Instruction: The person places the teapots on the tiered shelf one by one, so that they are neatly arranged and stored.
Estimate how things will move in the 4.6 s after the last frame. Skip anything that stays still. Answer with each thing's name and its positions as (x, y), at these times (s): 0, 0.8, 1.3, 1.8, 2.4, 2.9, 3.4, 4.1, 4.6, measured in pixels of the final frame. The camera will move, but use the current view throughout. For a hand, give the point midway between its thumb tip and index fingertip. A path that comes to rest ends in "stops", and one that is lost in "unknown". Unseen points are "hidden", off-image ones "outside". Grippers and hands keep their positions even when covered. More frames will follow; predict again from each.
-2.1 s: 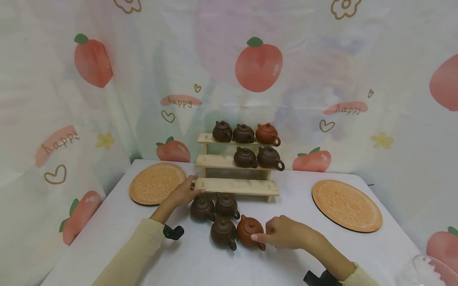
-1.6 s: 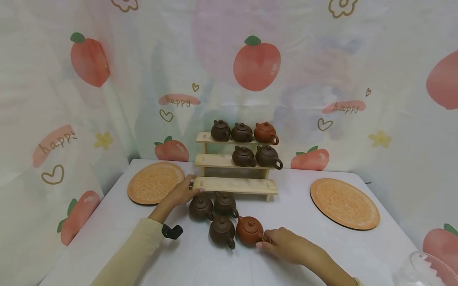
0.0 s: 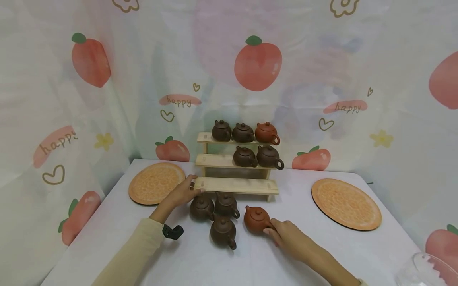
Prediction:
red clay teapot: (257, 220) (252, 200) (238, 181) (224, 163) (220, 156) stops
right hand: (274, 232) (268, 213) (254, 194) (238, 176) (232, 166) (232, 166) (234, 171) (241, 214) (241, 216)

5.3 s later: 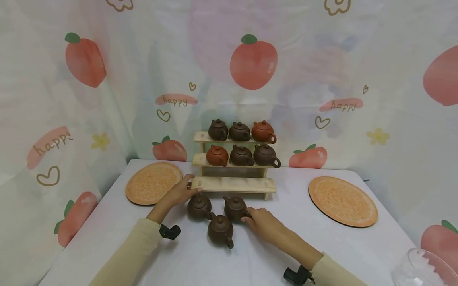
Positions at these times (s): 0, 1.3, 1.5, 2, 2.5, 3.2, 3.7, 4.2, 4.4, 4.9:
dark brown clay teapot: (235, 209) (262, 204) (264, 196) (267, 183) stops
right hand: (252, 220) (280, 217) (281, 209) (283, 196) (284, 192) (284, 192) (285, 203) (252, 231) (239, 244) (241, 243)

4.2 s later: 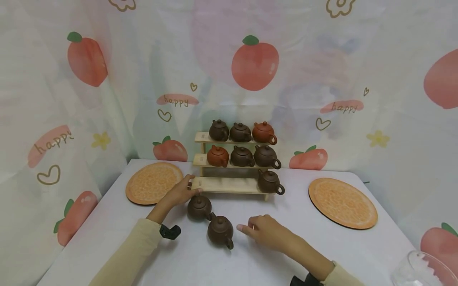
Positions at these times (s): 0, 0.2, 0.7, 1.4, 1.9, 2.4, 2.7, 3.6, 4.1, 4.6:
dark brown clay teapot: (220, 230) (220, 230) (222, 231) (233, 227) (239, 219) (241, 205) (241, 194) (241, 181) stops
right hand: (252, 232) (239, 245) (241, 244) (252, 238) (257, 228) (260, 216) (258, 207) (256, 189) stops

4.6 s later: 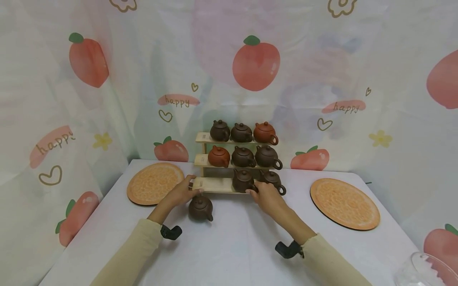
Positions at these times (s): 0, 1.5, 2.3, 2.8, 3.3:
dark brown clay teapot: (201, 207) (201, 210) (215, 212) (220, 198) (217, 185)
right hand: (258, 188) (219, 220) (233, 220) (239, 209) (233, 196)

